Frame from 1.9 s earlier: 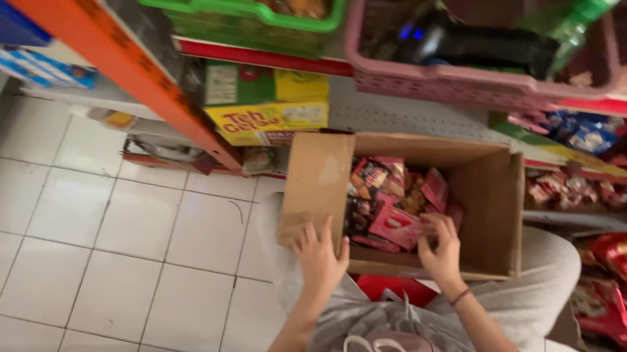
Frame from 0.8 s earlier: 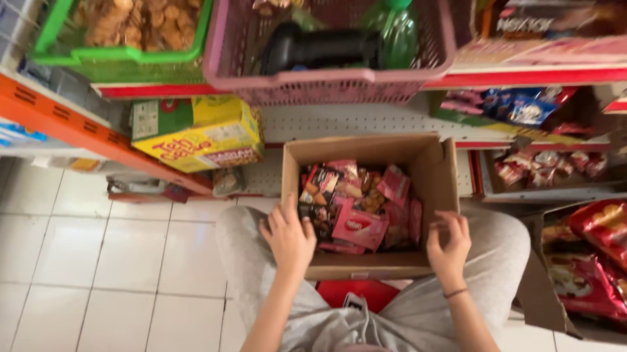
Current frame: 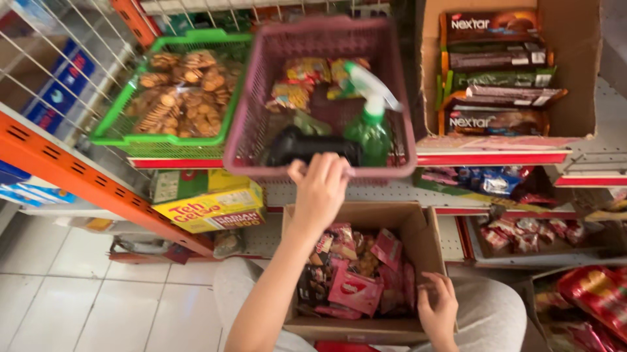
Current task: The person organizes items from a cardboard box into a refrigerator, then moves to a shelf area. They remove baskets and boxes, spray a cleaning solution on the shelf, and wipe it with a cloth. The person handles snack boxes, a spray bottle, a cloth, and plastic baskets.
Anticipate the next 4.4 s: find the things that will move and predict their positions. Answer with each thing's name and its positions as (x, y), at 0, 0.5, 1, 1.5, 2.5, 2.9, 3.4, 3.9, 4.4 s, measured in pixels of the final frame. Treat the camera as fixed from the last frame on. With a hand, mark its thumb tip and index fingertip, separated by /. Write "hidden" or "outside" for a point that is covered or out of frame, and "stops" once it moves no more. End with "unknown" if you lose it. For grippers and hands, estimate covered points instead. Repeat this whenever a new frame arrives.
pink plastic basket: (321, 98) (330, 118) (329, 120) (352, 213) (376, 252) (362, 233) (355, 230) (351, 228) (353, 221)
green spray bottle: (368, 125) (368, 125) (368, 125) (368, 125) (368, 125) (368, 125) (368, 125) (368, 125) (405, 265)
black barcode scanner: (309, 147) (309, 147) (309, 147) (347, 313) (346, 335) (338, 288) (332, 288) (332, 318) (351, 278)
green checked cloth: (309, 125) (309, 125) (309, 125) (309, 125) (342, 306) (344, 264) (345, 264) (353, 307) (363, 296)
brown cardboard box of pink snack packets: (362, 274) (363, 256) stops
left hand: (348, 173)/(346, 170) (345, 211)/(342, 209) (337, 250)/(347, 216) (337, 328)/(356, 289) (331, 345)/(350, 316) (331, 304)/(341, 277) (322, 302)/(338, 273) (317, 348)/(371, 310) (356, 302)/(385, 251)
right hand: (424, 287)/(424, 275) (427, 205)/(405, 186) (420, 216)/(400, 190) (472, 324)/(442, 285) outside/(447, 322) (447, 314)/(429, 287) (441, 305)/(420, 279) (436, 298)/(417, 275) (438, 286)/(417, 270)

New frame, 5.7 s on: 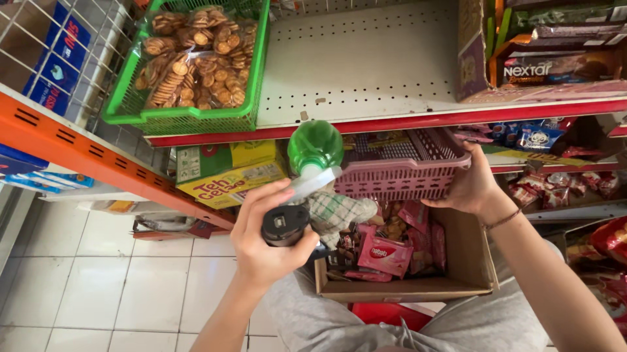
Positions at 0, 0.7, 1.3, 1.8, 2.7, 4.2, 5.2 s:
pink plastic basket: (394, 161) (381, 163) (369, 159) (373, 164) (364, 151) (360, 150) (395, 147)
green spray bottle: (315, 158) (283, 169) (314, 214) (332, 236) (343, 251) (342, 252) (333, 237)
black barcode scanner: (287, 227) (248, 267) (286, 283) (312, 280) (329, 294) (332, 291) (322, 272)
green checked cloth: hidden (269, 189) (274, 196) (310, 215) (339, 256) (317, 257) (286, 227)
left hand: (306, 223)/(285, 193) (276, 245)/(242, 222) (303, 273)/(281, 247) (322, 281)/(313, 255) (337, 296)/(329, 270) (339, 297)/(329, 271) (329, 275)/(319, 254)
right hand: (465, 140)/(430, 149) (409, 182)/(425, 151) (388, 178)/(399, 156) (393, 186)/(424, 160) (395, 176)/(432, 150) (347, 184)/(340, 159) (348, 158)/(337, 147)

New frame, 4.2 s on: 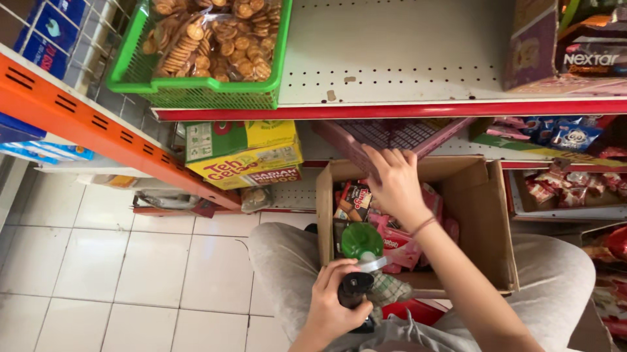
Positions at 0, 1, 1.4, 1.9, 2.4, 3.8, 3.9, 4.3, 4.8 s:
pink plastic basket: (392, 139) (432, 137) (408, 138) (409, 142) (395, 143) stops
green spray bottle: (362, 246) (349, 227) (347, 223) (348, 225) (350, 218) (414, 212) (417, 212) (434, 215) (461, 198)
black barcode scanner: (356, 290) (345, 270) (345, 267) (344, 267) (347, 261) (380, 221) (375, 222) (375, 226) (375, 233)
green checked cloth: (388, 288) (339, 242) (337, 231) (344, 229) (360, 218) (418, 219) (417, 220) (430, 210) (430, 210)
left hand: (363, 297)/(355, 271) (352, 274)/(343, 251) (351, 271)/(342, 247) (352, 271)/(344, 248) (353, 265)/(347, 242) (386, 226)/(379, 209) (382, 222)/(378, 207) (377, 219)/(347, 187) (471, 211)/(445, 155)
right hand: (374, 175)/(368, 148) (375, 146)/(363, 134) (351, 148)/(340, 134) (401, 177)/(425, 155) (375, 163)/(422, 144) (415, 220)/(417, 213) (415, 214)/(418, 208) (434, 216)/(430, 208) (503, 224)/(483, 183)

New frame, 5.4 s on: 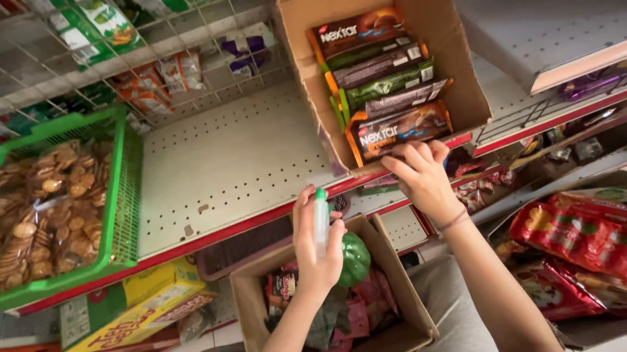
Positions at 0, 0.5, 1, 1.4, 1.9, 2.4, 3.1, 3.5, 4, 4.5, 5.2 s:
green spray bottle: (341, 247) (351, 264) (392, 280) (426, 271) (465, 193) (515, 183) (313, 291) outside outside outside outside
open carton of Nextar snacks: (382, 83) (384, 107) (461, 126) (511, 123) (552, 76) (594, 48) hidden hidden hidden hidden hidden
green basket of biscuits: (57, 205) (57, 205) (57, 205) (57, 205) (57, 205) (57, 205) (57, 205) (57, 205) (97, 169) (101, 184) (158, 246)
left hand: (337, 222)/(324, 193) (345, 257)/(330, 217) (388, 267)/(386, 237) (425, 253)/(428, 221) (472, 168)/(483, 129) (547, 155)/(563, 113) (316, 273)/(309, 240) outside/(178, 329) outside outside outside
right hand: (394, 176)/(379, 164) (405, 230)/(379, 211) (475, 252)/(448, 218) (521, 243)/(498, 197) (567, 146)/(546, 99) (626, 131)/outside (377, 215)/(394, 178) (210, 266)/(214, 213) (146, 189)/(155, 186) (188, 205)/(182, 205) (276, 271)/(274, 270)

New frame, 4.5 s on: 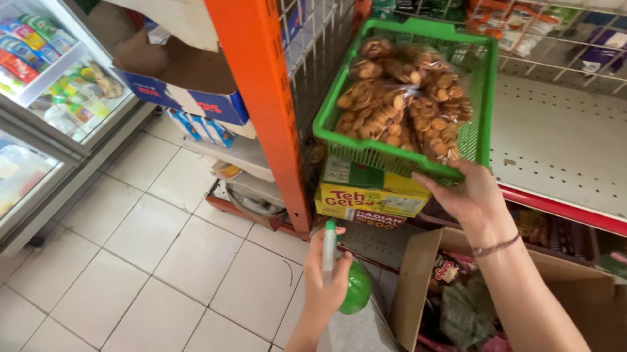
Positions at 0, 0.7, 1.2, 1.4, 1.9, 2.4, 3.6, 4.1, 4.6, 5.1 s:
green spray bottle: (346, 277) (326, 320) outside outside outside outside (448, 300) (458, 287) (507, 307) (619, 333)
green basket of biscuits: (409, 98) (427, 175) (469, 273) (510, 319) outside outside (545, 251) (551, 239) (545, 233) (545, 233)
left hand: (347, 253)/(342, 232) (315, 269)/(319, 217) outside/(361, 301) outside outside outside/(463, 344) (465, 272)/(455, 230) (476, 258)/(463, 217) (533, 278)/(511, 261) outside
right hand: (456, 161)/(447, 157) (494, 271)/(491, 269) outside outside outside outside (586, 294)/(557, 290) (565, 268)/(562, 262) (558, 278)/(573, 277) (562, 348)/outside

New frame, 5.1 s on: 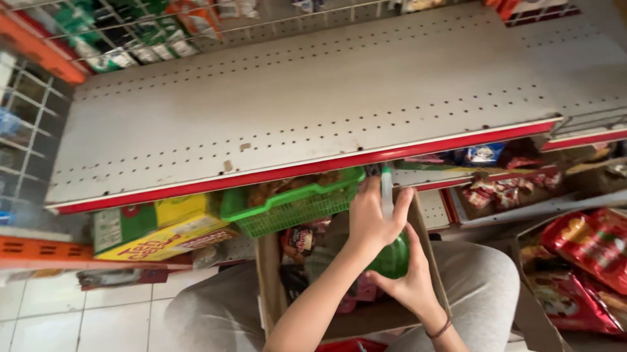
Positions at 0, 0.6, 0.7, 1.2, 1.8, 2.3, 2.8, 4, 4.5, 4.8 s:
green spray bottle: (390, 242) (457, 232) (467, 229) (416, 240) (315, 262) (230, 276) (166, 274) (300, 239) (380, 231) (413, 225)
left hand: (412, 189)/(392, 185) (510, 189)/(477, 187) (526, 188)/(496, 180) (449, 193)/(426, 189) (317, 211)/(304, 210) (208, 229)/(204, 231) (127, 234)/(135, 238) (300, 185)/(289, 192) (402, 178)/(387, 182) (447, 178)/(429, 178)
right hand: (369, 274)/(406, 223) (429, 254)/(479, 222) (436, 251)/(489, 221) (397, 266)/(432, 224) (310, 295)/(326, 237) (242, 310)/(241, 251) (187, 308)/(173, 250) (296, 272)/(312, 215) (364, 258)/(395, 212) (392, 251)/(431, 210)

